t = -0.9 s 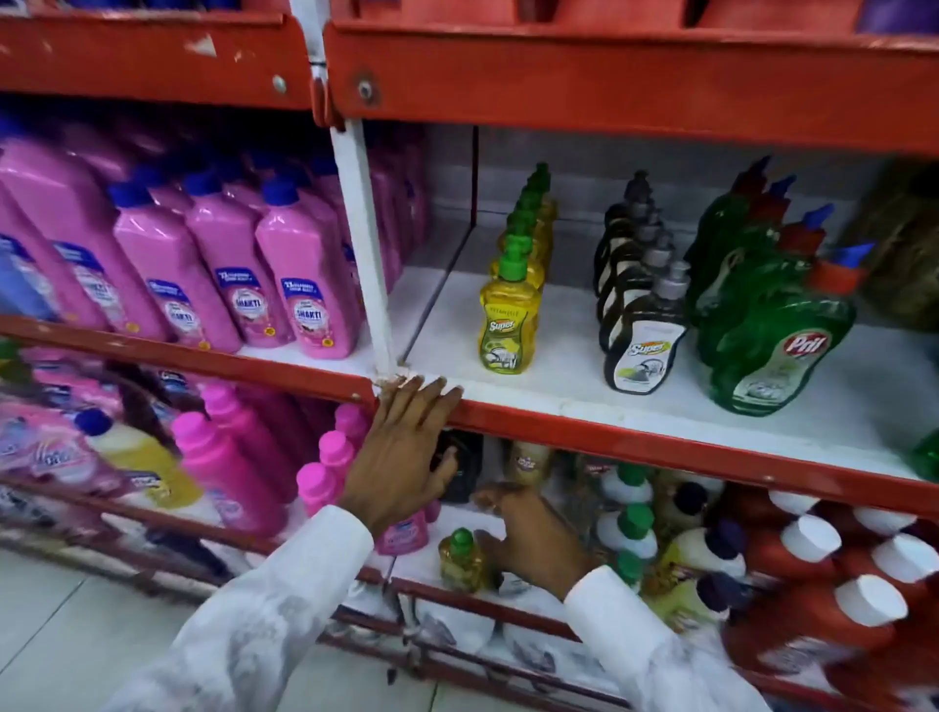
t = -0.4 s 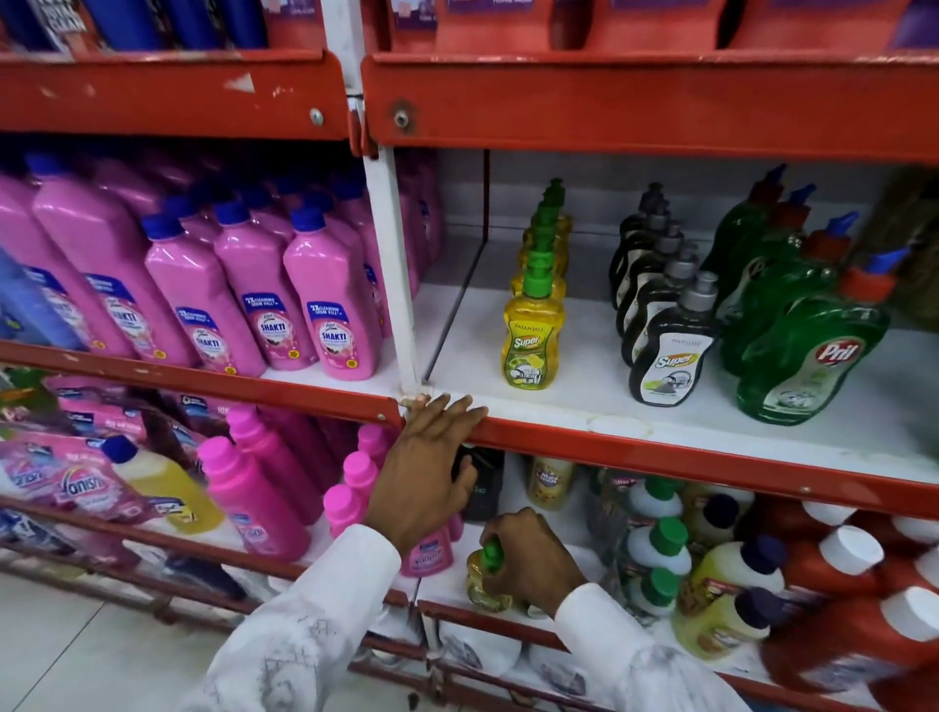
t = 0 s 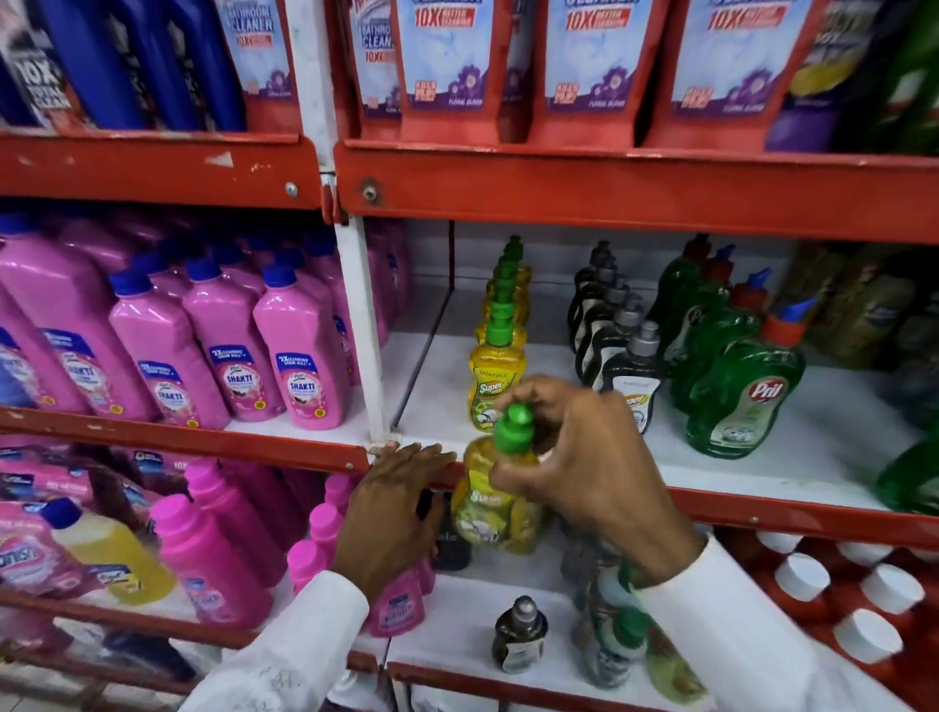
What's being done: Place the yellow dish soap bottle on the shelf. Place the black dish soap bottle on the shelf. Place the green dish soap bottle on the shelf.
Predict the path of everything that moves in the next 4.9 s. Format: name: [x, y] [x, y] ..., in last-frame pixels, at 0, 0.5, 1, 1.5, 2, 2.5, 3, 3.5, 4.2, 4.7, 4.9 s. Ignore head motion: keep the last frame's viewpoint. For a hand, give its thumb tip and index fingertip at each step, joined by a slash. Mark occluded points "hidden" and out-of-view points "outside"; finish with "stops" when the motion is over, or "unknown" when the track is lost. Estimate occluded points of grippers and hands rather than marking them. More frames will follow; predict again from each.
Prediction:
yellow dish soap bottle with green cap: [496, 489] [495, 413] stops
black dish soap bottle with grey cap: [519, 637] [519, 637] [519, 637] [522, 637] [635, 547] [662, 424] [644, 424] stops
green Pril dish soap bottle: [914, 477] [914, 477] [914, 477] [914, 477] [914, 477] [914, 477] [914, 477] [914, 477] outside [778, 416] [768, 422]
left hand: [437, 497]/[450, 459] [438, 514]/[454, 455] [481, 516]/[486, 463] [492, 518]/[490, 462] [558, 523]/[564, 470] [562, 522]/[570, 470] [572, 527]/[569, 471] [627, 546]/[610, 483] [627, 542]/[611, 484] [626, 545]/[613, 481] [625, 541]/[617, 478]
right hand: [498, 472]/[496, 414] [479, 394]/[484, 354] [557, 436]/[562, 396] [524, 625]/[509, 603] [638, 547]/[635, 505] [658, 399]/[669, 358] [639, 390]/[647, 352] [865, 458]/outside [844, 416]/outside [724, 416]/[809, 408] [744, 420]/[856, 407]

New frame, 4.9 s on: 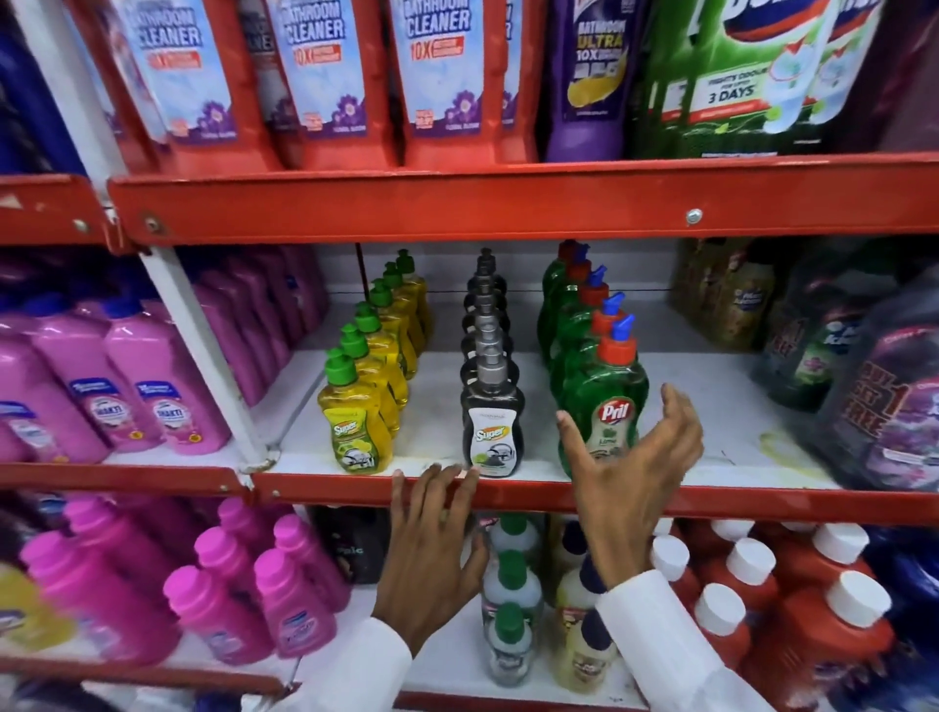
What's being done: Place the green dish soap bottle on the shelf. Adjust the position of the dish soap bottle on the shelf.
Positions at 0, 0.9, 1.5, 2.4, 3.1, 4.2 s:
left hand: [481, 538]/[474, 477] [341, 461]/[342, 424] [343, 458]/[339, 421] [477, 459]/[474, 422] [475, 458]/[464, 422] [584, 457]/[571, 417]
right hand: [564, 411]/[665, 390] [379, 453]/[385, 423] [373, 455]/[387, 427] [507, 454]/[512, 418] [505, 459]/[519, 421] [639, 455]/[636, 431]

